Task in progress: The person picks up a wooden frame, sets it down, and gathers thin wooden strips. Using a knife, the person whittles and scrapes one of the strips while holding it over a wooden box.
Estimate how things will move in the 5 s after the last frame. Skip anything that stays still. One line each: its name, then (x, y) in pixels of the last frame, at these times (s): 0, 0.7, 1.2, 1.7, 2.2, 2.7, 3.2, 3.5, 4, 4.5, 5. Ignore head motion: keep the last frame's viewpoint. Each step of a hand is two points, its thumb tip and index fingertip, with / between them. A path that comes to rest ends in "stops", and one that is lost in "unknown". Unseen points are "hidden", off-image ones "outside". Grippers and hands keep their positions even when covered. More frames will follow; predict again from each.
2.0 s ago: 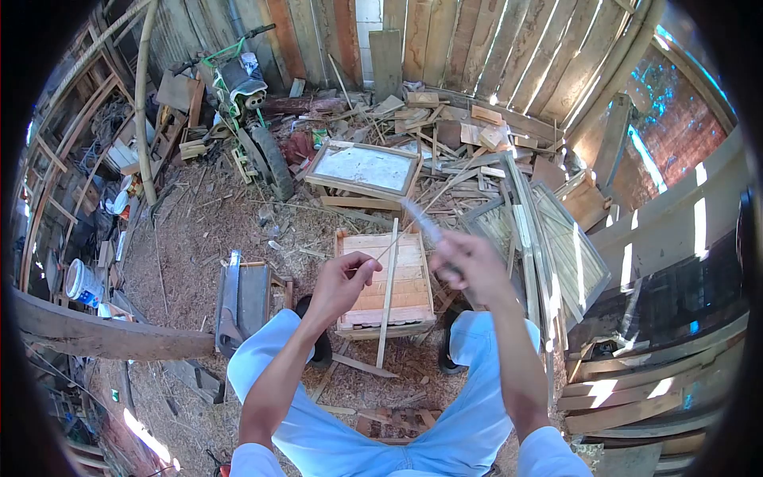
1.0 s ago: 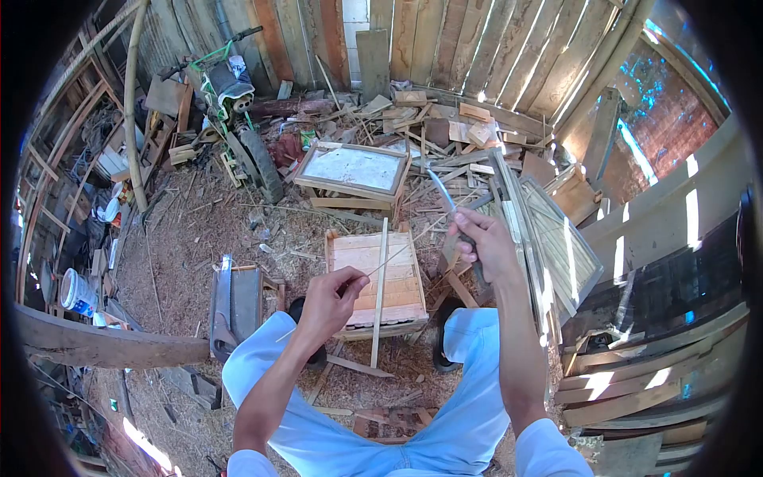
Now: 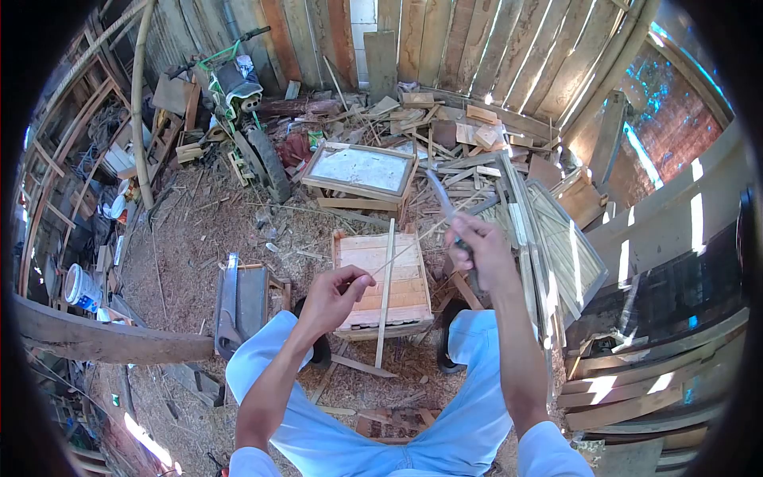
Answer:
knife with curved blade and dark handle: (453, 223) (404, 255) (413, 251) (485, 212) (446, 232) (412, 267) (436, 256) (445, 235) (393, 259) (396, 260) (410, 254)
thin whittled wooden stick: (420, 238) (419, 231) (421, 230) (421, 247) (366, 172) (307, 205) (362, 245) (369, 238) (408, 251) (384, 260) (369, 271)
left hand: (368, 278)/(371, 282) (382, 267)/(386, 276) (379, 272)/(382, 274) (369, 284)/(371, 288) (368, 236)/(375, 236) (340, 225)/(344, 223) (324, 239)/(323, 222) (341, 249)/(339, 241) (377, 256)/(377, 254) (378, 266)/(377, 266) (380, 270)/(377, 265)
right hand: (456, 221)/(444, 219) (407, 254)/(395, 261) (416, 245)/(413, 262) (486, 202)/(475, 201) (442, 227)/(433, 228) (398, 272)/(398, 273) (427, 253)/(430, 250) (439, 230)/(440, 216) (395, 258)/(385, 244) (401, 262)/(387, 254) (414, 252)/(401, 248)

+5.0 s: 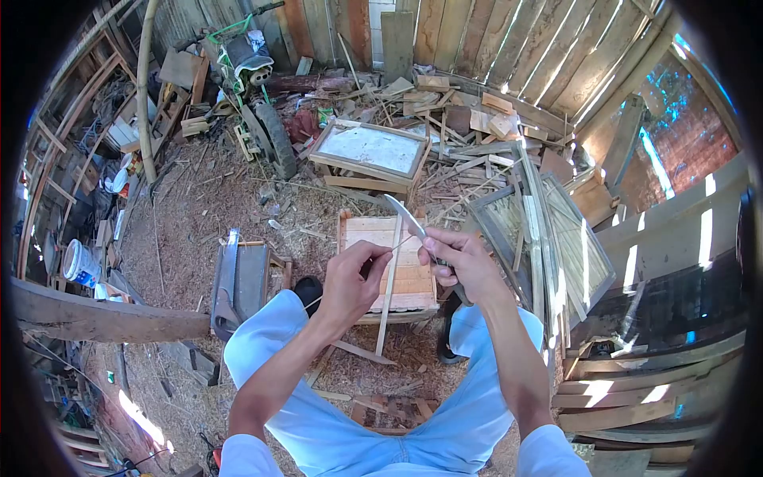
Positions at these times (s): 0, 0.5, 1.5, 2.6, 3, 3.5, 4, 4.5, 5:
knife with curved blade and dark handle: (424, 241) (445, 230) (464, 222) (534, 197) (422, 240) (442, 230) (437, 233) (437, 234) (472, 216)
thin whittled wooden stick: (379, 256) (380, 259) (401, 247) (420, 199) (445, 210) (444, 216) (443, 216) (437, 216) (436, 223)
left hand: (391, 256)/(388, 251) (387, 260)/(384, 256) (376, 262)/(374, 258) (359, 238)/(358, 237) (394, 242)/(392, 244) (392, 249)/(391, 251) (387, 251)/(388, 255) (388, 250)/(389, 258) (383, 253)/(385, 264)
right hand: (429, 239)/(414, 234) (451, 227)/(437, 217) (466, 223)/(452, 214) (524, 196)/(514, 188) (428, 235)/(414, 236) (448, 227)/(436, 231) (444, 232)/(430, 225) (437, 239)/(422, 232) (472, 219)/(458, 209)

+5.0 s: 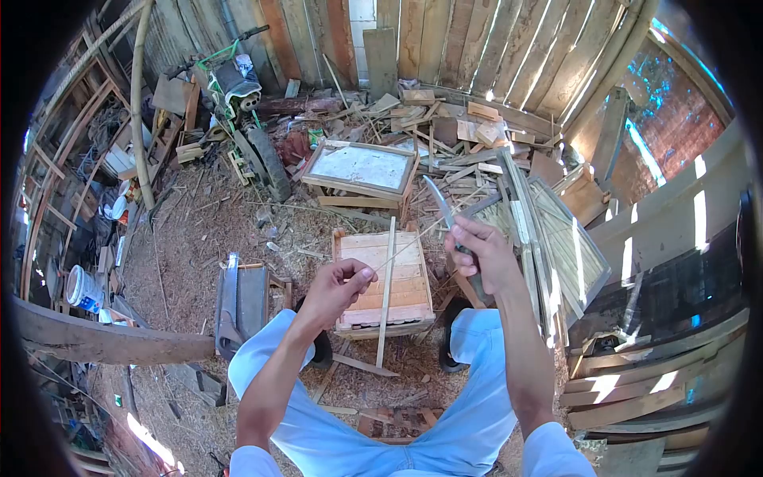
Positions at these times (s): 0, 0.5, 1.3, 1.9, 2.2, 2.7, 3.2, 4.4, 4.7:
knife with curved blade and dark handle: (454, 227) (454, 226) (486, 208) (423, 239) (476, 220) (430, 236) (473, 224) (450, 219) (473, 210)
thin whittled wooden stick: (420, 236) (421, 234) (411, 219) (400, 240) (380, 250) (353, 271) (342, 276) (336, 275) (340, 270)
left hand: (371, 268)/(374, 278) (369, 267)/(370, 277) (352, 259)/(354, 266) (394, 246)/(395, 248) (383, 251)/(382, 253) (400, 241)/(397, 241) (385, 248)/(384, 248) (389, 249)/(386, 246) (386, 240)/(384, 240)
right hand: (454, 229)/(440, 221) (455, 227)/(442, 221) (488, 210)/(478, 195) (427, 237)/(413, 230) (478, 215)/(467, 201) (435, 235)/(422, 221) (484, 213)/(473, 206) (461, 221)/(450, 217) (479, 208)/(469, 192)

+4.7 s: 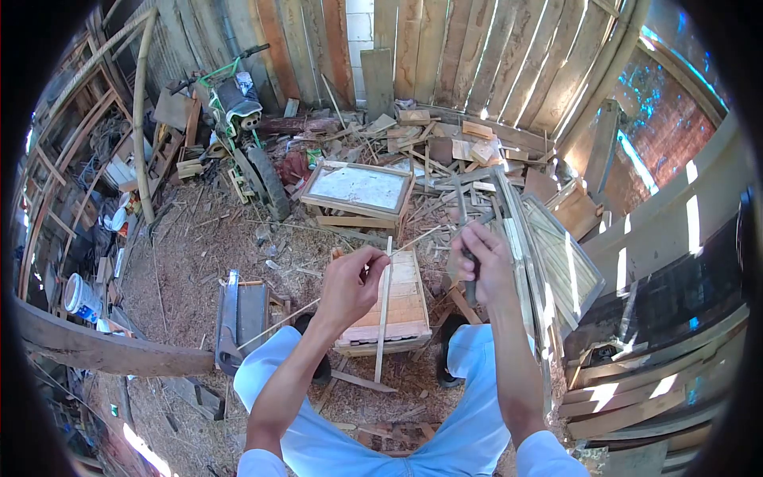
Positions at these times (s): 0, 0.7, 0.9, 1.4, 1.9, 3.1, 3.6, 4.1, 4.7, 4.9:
knife with curved blade and dark handle: (465, 229) (434, 251) (421, 257) (454, 239) (418, 259) (448, 238) (407, 267) (436, 262) (466, 241) (415, 267)
thin whittled wooden stick: (340, 287) (341, 291) (345, 289) (341, 290) (345, 291) (333, 306) (336, 301) (328, 306) (328, 299) (334, 298)
left hand: (383, 258)/(381, 258) (385, 265)/(382, 267) (389, 262)/(386, 264) (382, 264)/(377, 264) (391, 264)/(387, 263) (379, 275)/(373, 274) (382, 270)/(380, 270) (377, 273)/(373, 274) (373, 273)/(369, 271) (382, 273)/(377, 272)
right hand: (471, 227)/(461, 212) (442, 250)/(431, 237) (425, 257)/(413, 246) (458, 244)/(448, 229) (422, 259)/(411, 262) (447, 246)/(435, 238) (412, 271)/(402, 253) (443, 259)/(434, 240) (464, 243)/(456, 227) (420, 269)/(409, 253)

